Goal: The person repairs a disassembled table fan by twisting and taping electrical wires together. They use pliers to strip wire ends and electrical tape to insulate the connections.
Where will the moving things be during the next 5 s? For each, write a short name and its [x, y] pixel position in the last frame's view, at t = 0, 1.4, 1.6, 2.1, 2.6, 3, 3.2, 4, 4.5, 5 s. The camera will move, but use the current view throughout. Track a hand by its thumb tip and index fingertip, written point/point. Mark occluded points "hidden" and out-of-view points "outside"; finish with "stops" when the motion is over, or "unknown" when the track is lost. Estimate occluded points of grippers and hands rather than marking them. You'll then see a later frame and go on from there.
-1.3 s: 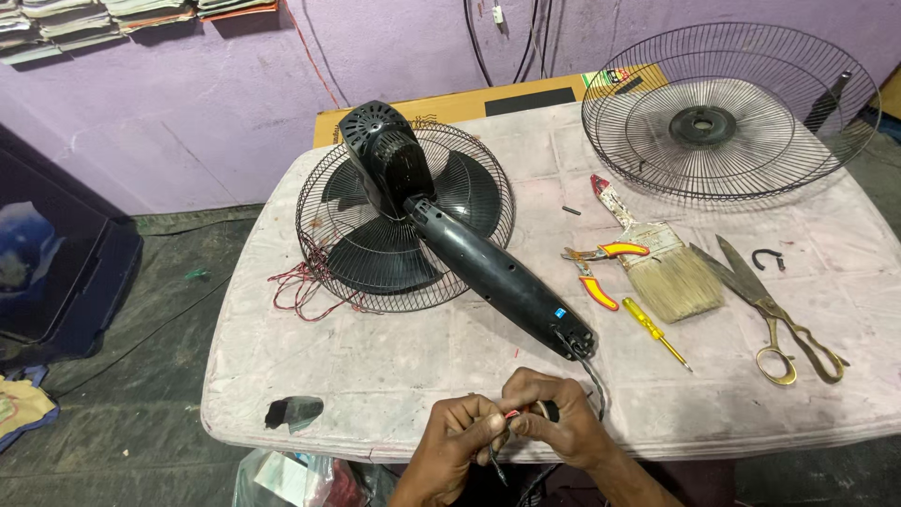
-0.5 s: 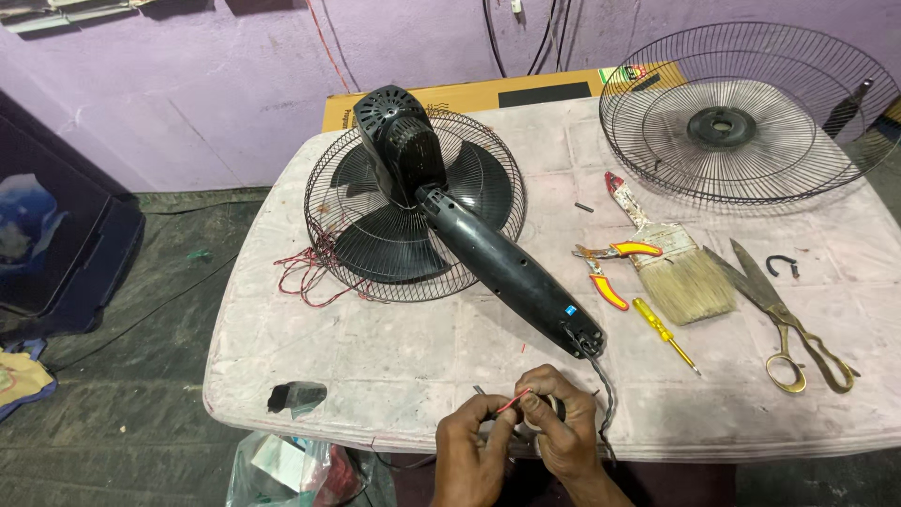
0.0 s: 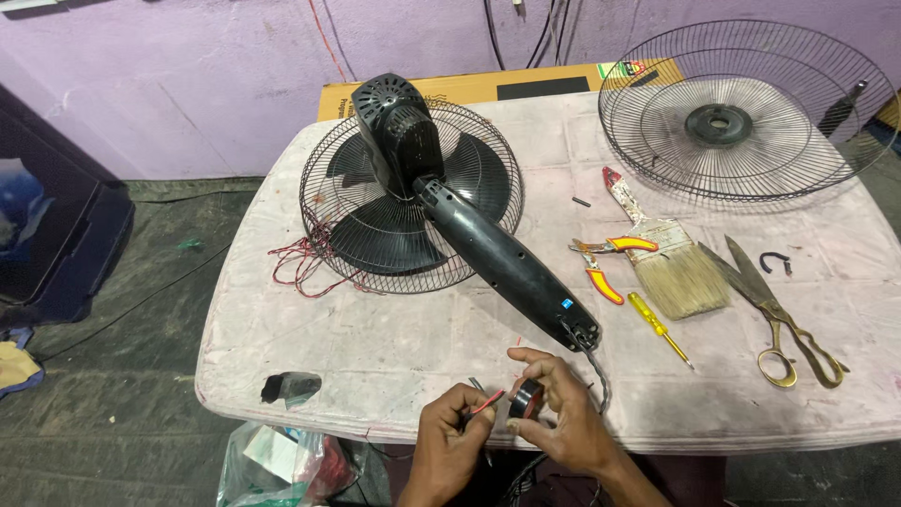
black electrical tape roll: [527, 400] [516, 432] [521, 428] [507, 404] [504, 408] [497, 421] [501, 433] [474, 423] [483, 396] [476, 418]
left hand: [492, 410]/[492, 412] [484, 426]/[480, 426] [490, 415]/[485, 417] [486, 414]/[489, 408] [487, 417]/[490, 395] [479, 409]/[487, 398] [480, 419]/[490, 405] [459, 419]/[462, 407] [467, 427]/[466, 426] [461, 411]/[461, 400]
right hand: [513, 427]/[523, 370] [523, 457]/[499, 414] [530, 446]/[504, 406] [507, 425]/[501, 380] [503, 435]/[494, 379] [510, 429]/[503, 440] [531, 437]/[496, 446] [476, 445]/[479, 442] [514, 407]/[476, 406] [478, 437]/[475, 429]

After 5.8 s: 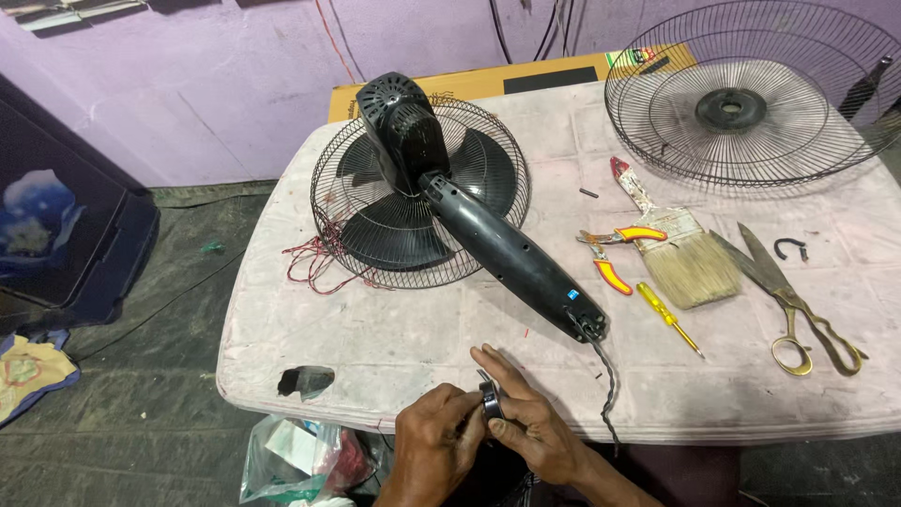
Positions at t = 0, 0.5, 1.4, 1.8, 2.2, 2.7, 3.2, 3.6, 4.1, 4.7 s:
black electrical tape roll: [491, 403] [490, 382] [491, 400] [506, 425] [487, 402] [489, 407] [482, 417] [479, 431] [488, 432] hidden
twisted black power cord: [480, 399] [481, 400] [483, 404] [480, 411] [473, 406] [462, 414] [452, 420] [454, 417] [450, 418] [408, 411]
left hand: [479, 412]/[478, 395] [486, 421]/[486, 410] [482, 412]/[483, 400] [482, 409]/[481, 397] [474, 409]/[468, 401] [472, 413]/[471, 398] [457, 394]/[453, 392] [457, 415]/[459, 407] [463, 401]/[466, 399] [397, 398]/[406, 392]
right hand: [487, 424]/[474, 413] [542, 374]/[479, 356] [542, 408]/[482, 401] [564, 428]/[505, 438] [484, 435]/[478, 420] [484, 441]/[502, 422] [484, 455]/[487, 430] [490, 469]/[486, 433] [499, 469]/[491, 432] [431, 441]/[421, 421]

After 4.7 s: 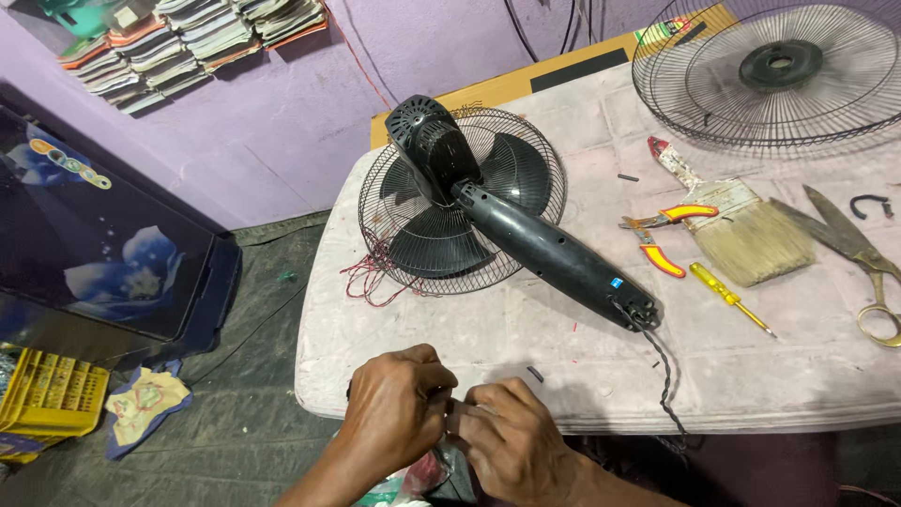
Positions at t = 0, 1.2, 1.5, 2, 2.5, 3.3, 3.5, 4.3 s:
black electrical tape roll: hidden [440, 357] [455, 342] [475, 369] [451, 411] [454, 365] [465, 366] [493, 400]
twisted black power cord: [449, 408] [448, 389] [449, 375] [455, 392] [453, 396] [451, 404] [452, 395] [482, 410]
left hand: [438, 397]/[446, 391] [431, 390]/[427, 378] [427, 371]/[429, 359] [448, 359]/[439, 367] [459, 382]/[454, 375] [433, 378]/[430, 377] [439, 364]/[445, 365] [478, 391]/[479, 373]
right hand: [474, 437]/[462, 418] [453, 395]/[449, 368] [459, 387]/[473, 347] [469, 418]/[484, 383] [458, 442]/[457, 422] [455, 412]/[479, 378] [466, 406]/[484, 368] [488, 441]/[491, 396]

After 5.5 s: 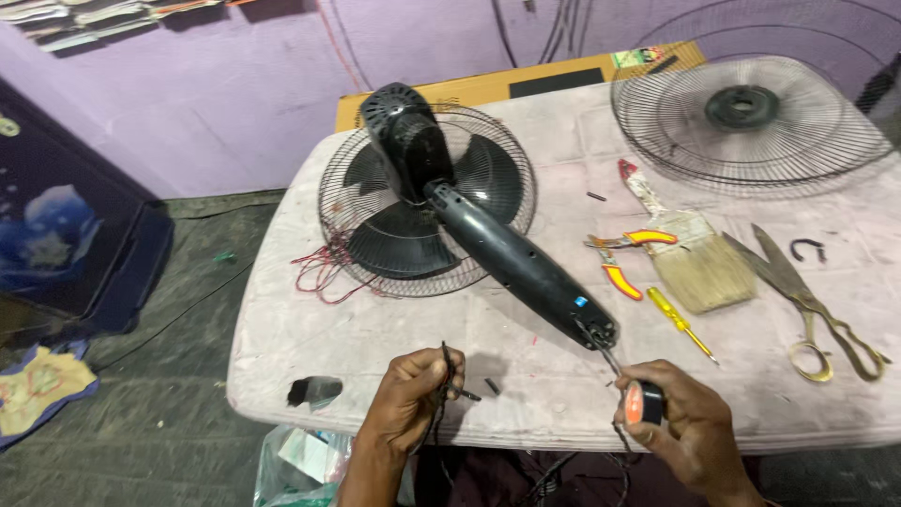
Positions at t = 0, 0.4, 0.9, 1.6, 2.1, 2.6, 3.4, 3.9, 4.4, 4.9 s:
black electrical tape roll: [642, 403] [866, 343] [885, 295] [861, 298] stops
twisted black power cord: [446, 383] [626, 424] [602, 432] [475, 383] [497, 377] [509, 389] [510, 399] [511, 398] [450, 368] [480, 405]
left hand: [446, 361]/[463, 359] [465, 441]/[461, 444] [501, 418]/[490, 416] [474, 361]/[483, 361] [489, 381]/[501, 378] [494, 393]/[509, 407] [504, 409]/[510, 406] [498, 402]/[515, 406] [459, 382]/[457, 374] [465, 410]/[458, 387]
right hand: [628, 422]/[625, 375] [822, 348]/[854, 317] [843, 305]/[878, 277] [516, 417]/[518, 370] [520, 375]/[513, 372] [536, 363]/[514, 352] [520, 368]/[516, 376] [520, 377]/[520, 385] [491, 388]/[476, 373] [458, 435]/[467, 415]

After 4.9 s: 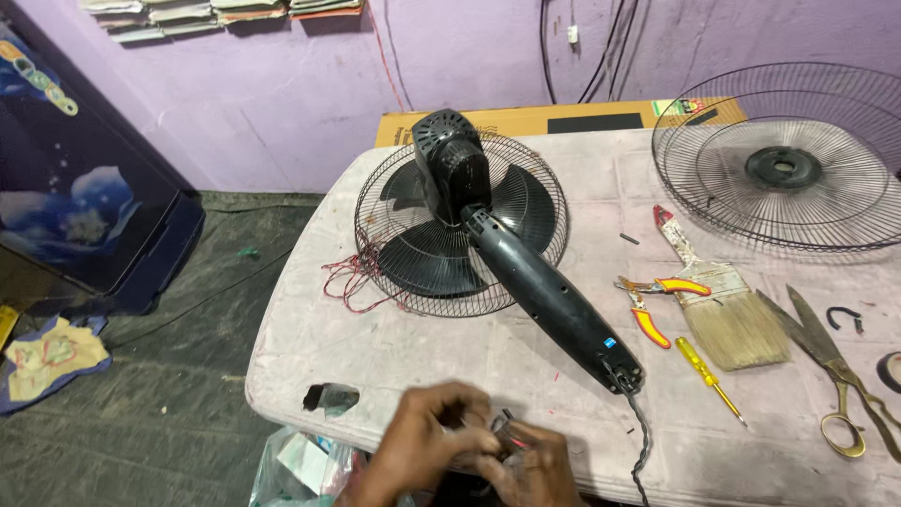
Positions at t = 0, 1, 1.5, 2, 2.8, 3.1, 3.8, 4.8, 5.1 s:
twisted black power cord: [501, 430] [458, 361] [491, 362] [487, 362] [484, 390] [484, 389] [489, 400] [499, 381] [501, 388]
left hand: [489, 433]/[483, 408] [416, 365]/[430, 307] [454, 368]/[459, 339] [472, 383]/[464, 379] [474, 390]/[481, 382] [471, 389]/[475, 387] [460, 406]/[476, 374] [482, 385]/[485, 382] [495, 406]/[493, 370]
right hand: [474, 456]/[485, 437] [504, 378]/[498, 374] [533, 370]/[526, 384] [541, 360]/[528, 360] [486, 401]/[481, 352] [492, 409]/[492, 369] [501, 416]/[503, 392] [506, 391]/[512, 379] [511, 401]/[517, 352]

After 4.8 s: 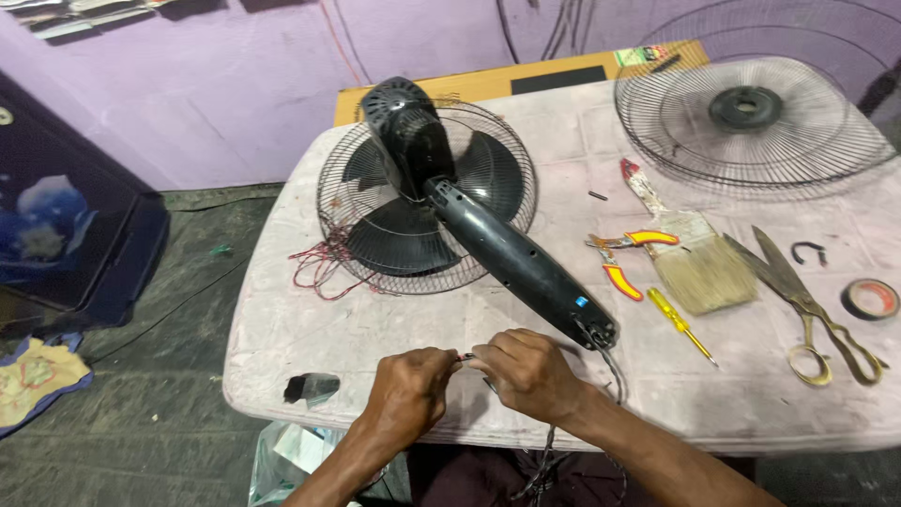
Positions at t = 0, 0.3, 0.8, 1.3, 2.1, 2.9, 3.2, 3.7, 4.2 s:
black electrical tape roll: [870, 299] [870, 299] [870, 299] [890, 288] [509, 386] [494, 419] [486, 426] [494, 447] [492, 428]
twisted black power cord: [466, 358] [470, 364] [489, 387] [481, 380] [464, 363] [476, 380] [478, 384] [479, 406] [471, 398]
left hand: [450, 364]/[454, 361] [465, 383]/[461, 348] [460, 381]/[461, 401] unknown
right hand: [473, 367]/[477, 354] [480, 376]/[479, 327] [674, 328]/[712, 295] [837, 310]/[894, 270] [510, 414]/[504, 359] [506, 428]/[484, 403] [502, 439]/[483, 417] [509, 468]/[479, 432] [502, 451]/[482, 411]

